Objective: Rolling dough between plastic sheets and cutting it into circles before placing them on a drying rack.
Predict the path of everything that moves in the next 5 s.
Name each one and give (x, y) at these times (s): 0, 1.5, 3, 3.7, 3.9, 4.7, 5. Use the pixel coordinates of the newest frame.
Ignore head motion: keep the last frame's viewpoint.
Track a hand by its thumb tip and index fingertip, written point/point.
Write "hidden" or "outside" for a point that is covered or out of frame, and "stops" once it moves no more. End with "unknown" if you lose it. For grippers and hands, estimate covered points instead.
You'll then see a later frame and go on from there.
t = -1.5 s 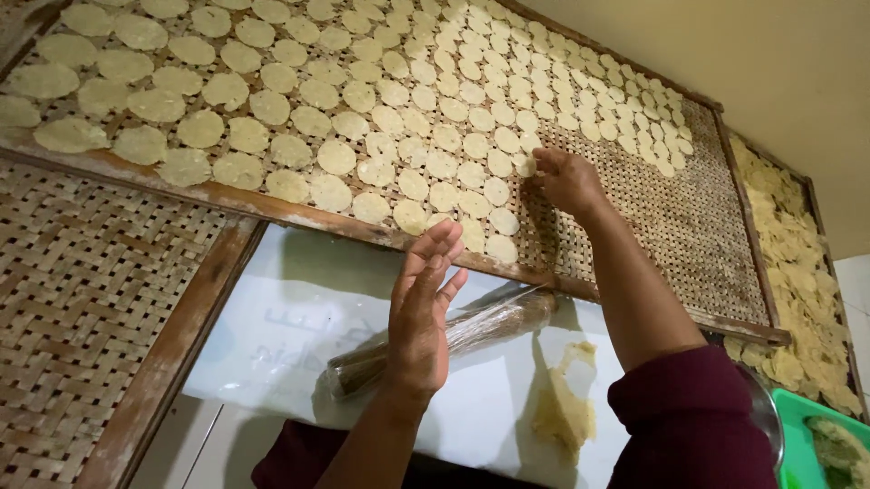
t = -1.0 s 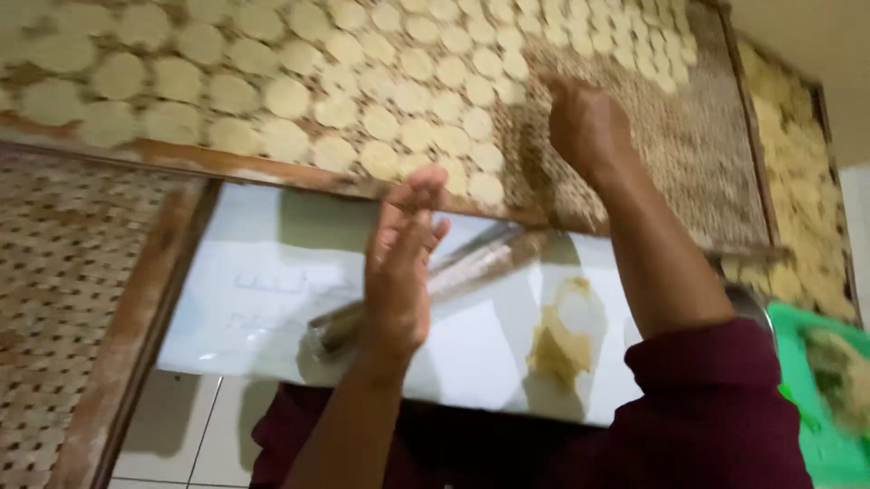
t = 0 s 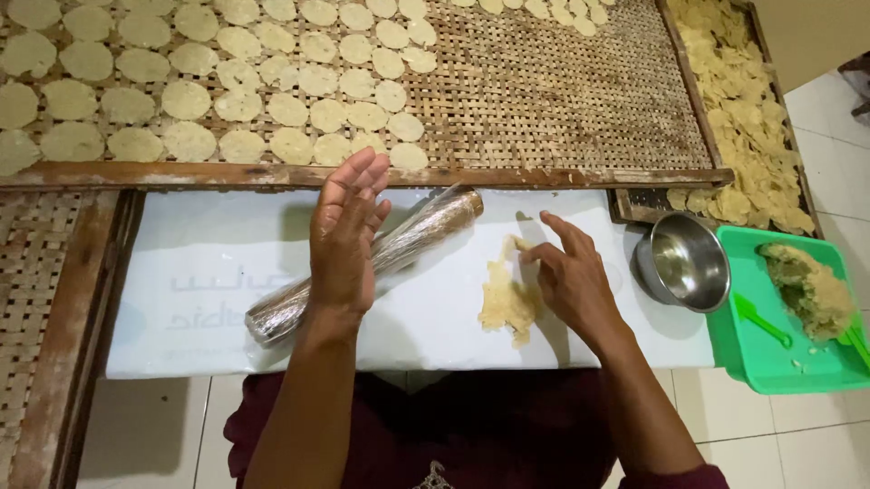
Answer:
plastic-wrapped wooden rolling pin: (366, 265) (366, 265) (474, 316) (469, 289) (472, 310) (473, 267) (474, 300)
flattened piece of yellow dough: (510, 296) (500, 309) (520, 319) stops
left hand: (370, 190)/(367, 149) (366, 192)/(366, 152) (529, 336)/(506, 288) (499, 260)/(511, 210) (511, 293)/(510, 246) (499, 216)/(493, 170) (507, 286)/(497, 238)
right hand: (544, 265)/(527, 260) (511, 307)/(504, 290) (529, 330)/(532, 273) (526, 250)/(527, 204) (536, 273)/(531, 233) (520, 204)/(530, 156) (534, 254)/(530, 215)

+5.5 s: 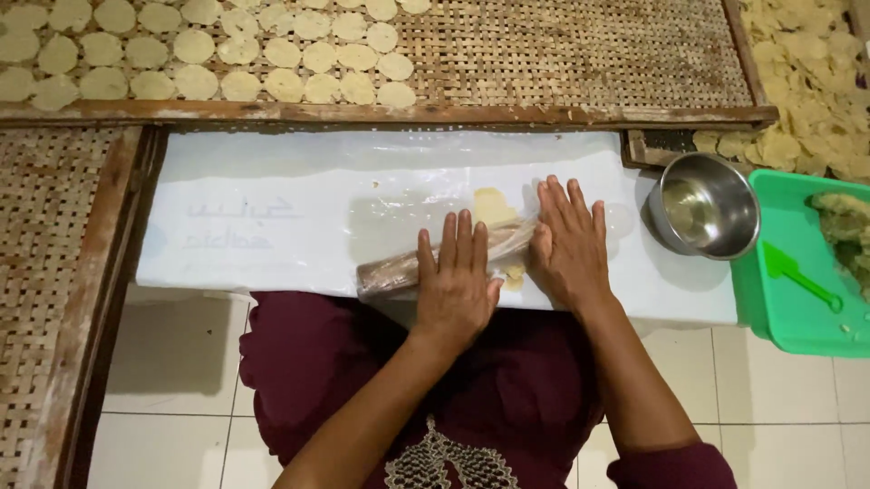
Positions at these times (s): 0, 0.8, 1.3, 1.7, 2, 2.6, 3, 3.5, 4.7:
plastic-wrapped wooden rolling pin: (469, 255) (465, 217) (406, 202) (373, 205) (367, 199) stops
small translucent cutter cup: (618, 220) (618, 220) (618, 220) (547, 227) (495, 222) (493, 224) (493, 222) (493, 221) (590, 225)
left hand: (501, 277)/(480, 223) (497, 222)/(483, 165) (424, 217)/(424, 169) (398, 210)/(398, 170) (409, 207)/(393, 166) (415, 165)/(403, 123) stops
right hand: (540, 229)/(540, 187) (519, 187)/(529, 142) (598, 255)/(587, 216) (541, 247)/(527, 206) (499, 238)/(473, 205) (490, 239)/(475, 198) (492, 247)/(472, 192) (495, 239)/(485, 199) (594, 242)/(579, 200)

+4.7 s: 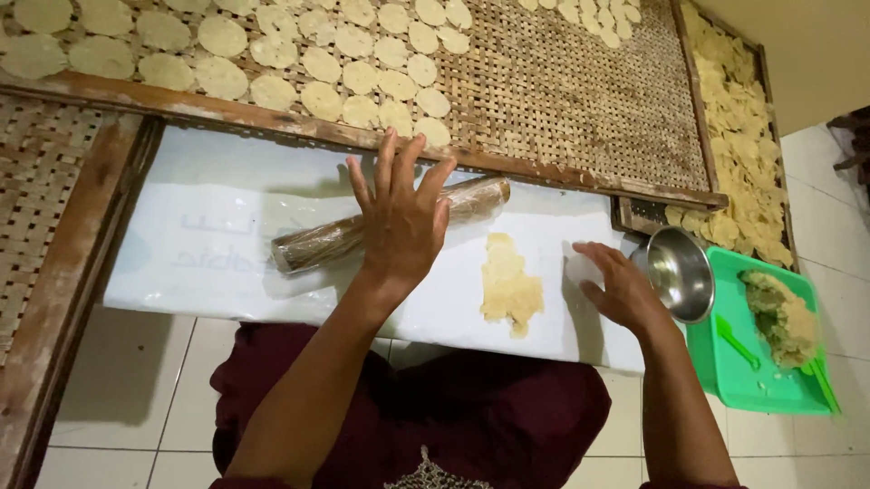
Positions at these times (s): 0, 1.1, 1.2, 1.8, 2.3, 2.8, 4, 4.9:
flattened piece of yellow dough: (510, 285) (510, 285) (510, 285) (510, 285) (510, 285) (510, 285) (508, 301) (515, 304)
right hand: (585, 288)/(575, 247) (562, 274)/(551, 267) (547, 300)/(539, 293) (569, 304)/(549, 284) (538, 288)/(523, 270) (547, 287)/(529, 263) (526, 323)/(511, 301) (499, 329)/(531, 295)

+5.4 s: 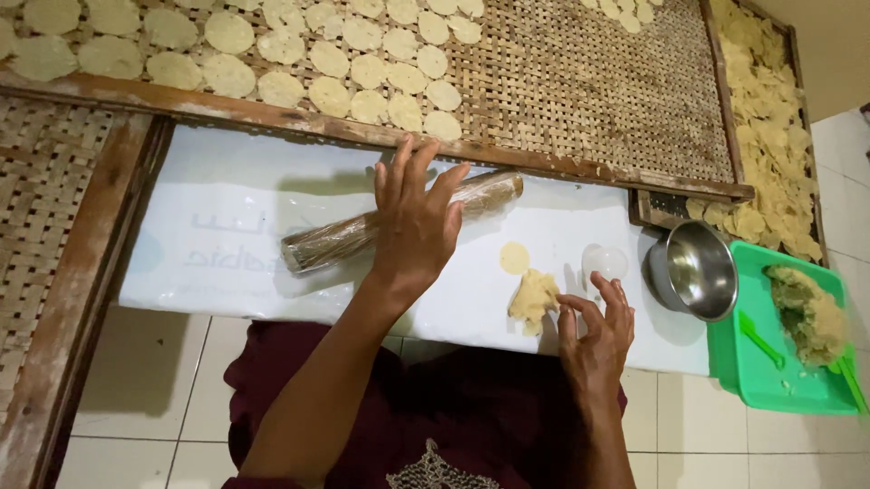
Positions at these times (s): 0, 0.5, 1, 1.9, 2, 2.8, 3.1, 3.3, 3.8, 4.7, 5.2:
thin round dough disc: (514, 258) (514, 258) (514, 258) (514, 258) (514, 258) (517, 253) (519, 250) (530, 238) (564, 140) (476, 59) (473, 60)
right hand: (563, 311)/(561, 301) (485, 324)/(512, 313) (572, 306)/(574, 308) (514, 274)/(527, 263) (520, 271)/(527, 259) (523, 271)/(522, 260) (536, 258)/(533, 249) (550, 238)/(546, 230) (583, 138)/(578, 135) (472, 43)/(472, 45) (476, 48)/(462, 47)

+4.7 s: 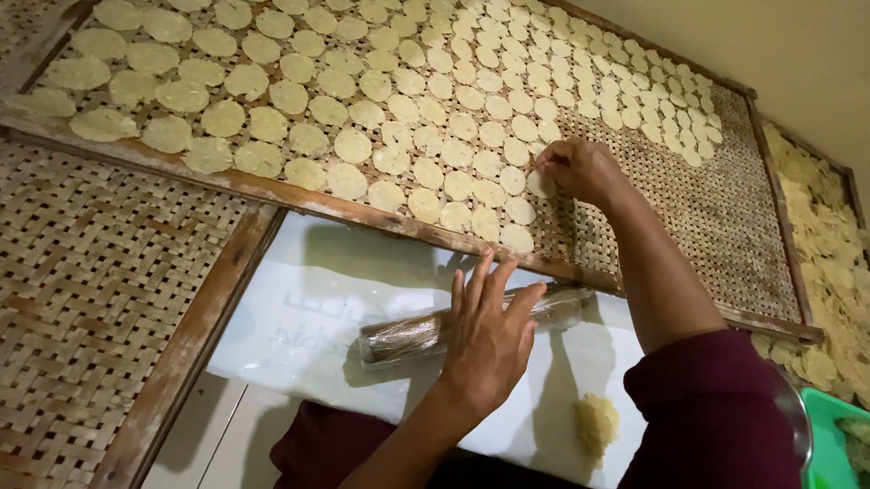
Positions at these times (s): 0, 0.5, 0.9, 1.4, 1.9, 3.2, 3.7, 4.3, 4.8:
plastic-wrapped wooden rolling pin: (476, 325) (476, 325) (476, 325) (483, 331) (549, 389) (583, 411) (586, 423) (587, 380) (580, 419)
thin round dough disc: (542, 181) (539, 181) (540, 180) (547, 203) stops
left hand: (530, 324)/(539, 288) (521, 321)/(539, 295) (521, 325)/(541, 293) (485, 343)/(502, 306) (557, 416)/(587, 375) (595, 394)/(600, 351) (601, 411)/(607, 365) (596, 363)/(611, 328) (560, 443)/(578, 394)
right hand: (542, 170)/(541, 170) (546, 174)/(532, 172) (535, 165)/(537, 162) (565, 329)/(545, 297) (617, 417)/(607, 371) (642, 405)/(636, 365) (649, 414)/(640, 376) (649, 369)/(647, 339) (643, 478)/(641, 423)

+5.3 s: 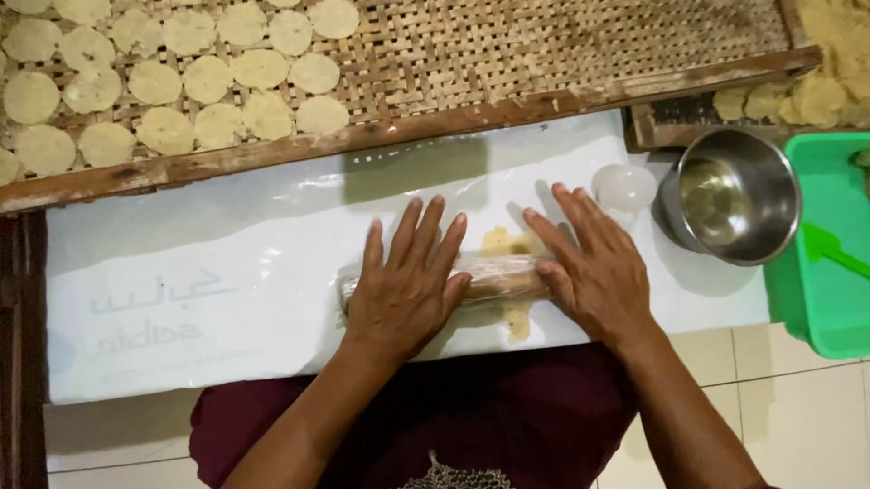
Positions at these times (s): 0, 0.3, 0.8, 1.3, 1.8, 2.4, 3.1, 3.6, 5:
plastic-wrapped wooden rolling pin: (469, 281) (473, 249) (480, 207) (472, 236) (467, 255) (477, 191) (471, 207) (480, 237) (353, 217)
small translucent cutter cup: (624, 189) (624, 189) (624, 189) (624, 189) (624, 189) (624, 189) (624, 189) (624, 189) (605, 191)
left hand: (467, 273)/(462, 217) (468, 228)/(472, 165) (453, 134)/(461, 74) (460, 207)/(445, 137) (452, 247)/(439, 193) (457, 119)/(449, 54) (480, 180)/(453, 114) (487, 257)/(466, 197) (410, 192)/(383, 138)
right hand: (537, 265)/(526, 214) (540, 217)/(535, 165) (533, 139)/(537, 83) (536, 192)/(540, 137) (548, 227)/(547, 176) (540, 109)/(550, 50) (539, 150)/(543, 95) (552, 223)/(567, 167) (620, 215)/(591, 168)

